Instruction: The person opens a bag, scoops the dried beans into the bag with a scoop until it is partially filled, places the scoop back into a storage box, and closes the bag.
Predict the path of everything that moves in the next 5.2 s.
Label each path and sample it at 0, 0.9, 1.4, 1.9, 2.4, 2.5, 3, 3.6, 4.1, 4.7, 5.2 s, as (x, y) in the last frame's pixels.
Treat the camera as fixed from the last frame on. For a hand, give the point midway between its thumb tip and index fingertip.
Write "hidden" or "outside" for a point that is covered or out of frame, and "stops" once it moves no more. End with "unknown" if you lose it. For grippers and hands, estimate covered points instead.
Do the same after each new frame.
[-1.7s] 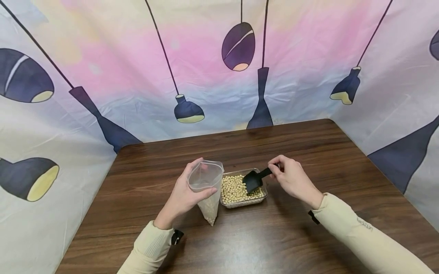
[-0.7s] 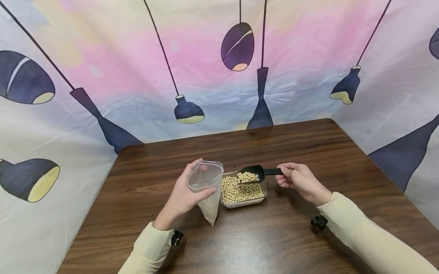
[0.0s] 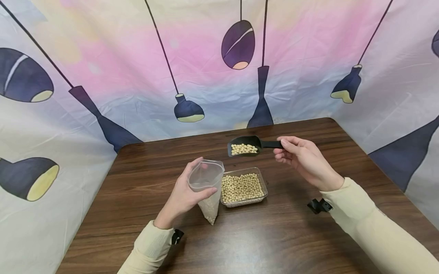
black plastic scoop: (250, 145) (224, 150) (226, 153) (258, 170) (256, 179) (256, 179) (254, 182) (255, 174) (254, 151) (228, 145) (225, 150)
right hand: (273, 142) (248, 141) (246, 144) (258, 156) (263, 167) (265, 168) (266, 173) (274, 168) (274, 146) (253, 136) (248, 138)

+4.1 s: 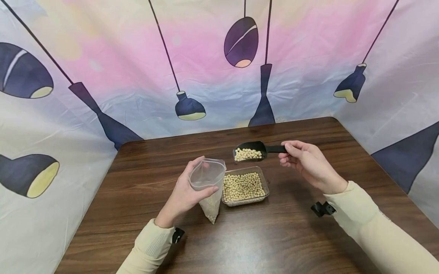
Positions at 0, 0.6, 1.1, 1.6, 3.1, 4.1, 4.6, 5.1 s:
black plastic scoop: (256, 151) (230, 145) (227, 149) (229, 152) (252, 182) (258, 154) (238, 141) (230, 147)
right hand: (277, 146) (255, 136) (251, 137) (249, 141) (266, 175) (278, 149) (263, 135) (254, 136)

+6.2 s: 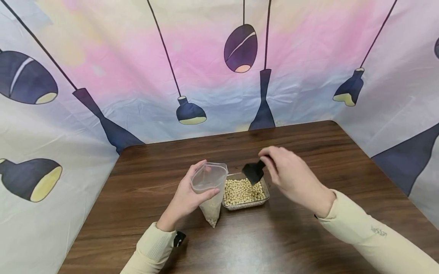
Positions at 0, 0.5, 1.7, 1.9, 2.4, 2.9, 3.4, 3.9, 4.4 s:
black plastic scoop: (255, 170) (258, 182) (257, 177) (259, 169) (251, 148) (233, 148) (229, 154) (254, 163) (257, 181)
right hand: (256, 158) (259, 171) (274, 170) (277, 163) (273, 141) (256, 135) (246, 140) (256, 153) (260, 169)

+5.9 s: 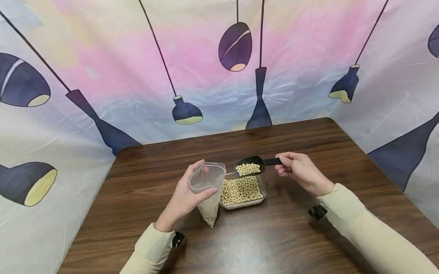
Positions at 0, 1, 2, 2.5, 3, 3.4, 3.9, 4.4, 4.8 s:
black plastic scoop: (254, 165) (231, 146) (228, 149) (257, 183) (254, 184) (250, 187) (250, 180) (252, 156) (240, 145)
right hand: (273, 157) (254, 131) (246, 135) (254, 171) (262, 172) (261, 177) (267, 171) (272, 149) (262, 135)

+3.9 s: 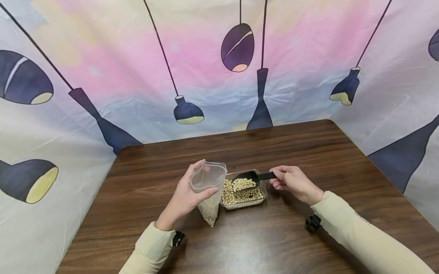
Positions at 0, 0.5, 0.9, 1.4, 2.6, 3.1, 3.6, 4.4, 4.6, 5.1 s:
black plastic scoop: (250, 180) (253, 157) (242, 146) (225, 149) (259, 176) (253, 183) (249, 186) (253, 172) (254, 162) (240, 146)
right hand: (267, 172) (273, 149) (264, 135) (247, 134) (256, 163) (259, 171) (260, 177) (270, 166) (273, 155) (263, 136)

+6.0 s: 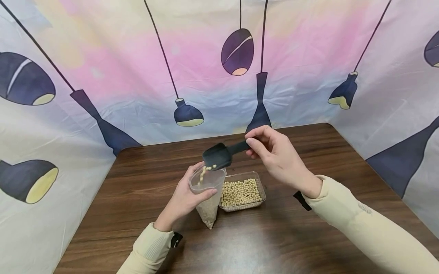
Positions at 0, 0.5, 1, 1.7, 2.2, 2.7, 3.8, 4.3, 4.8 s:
black plastic scoop: (223, 155) (252, 178) (257, 185) (247, 190) (248, 182) (253, 159) (226, 153) (224, 156) (255, 178)
right hand: (242, 141) (248, 164) (255, 173) (260, 181) (265, 176) (274, 153) (248, 139) (244, 143) (251, 164)

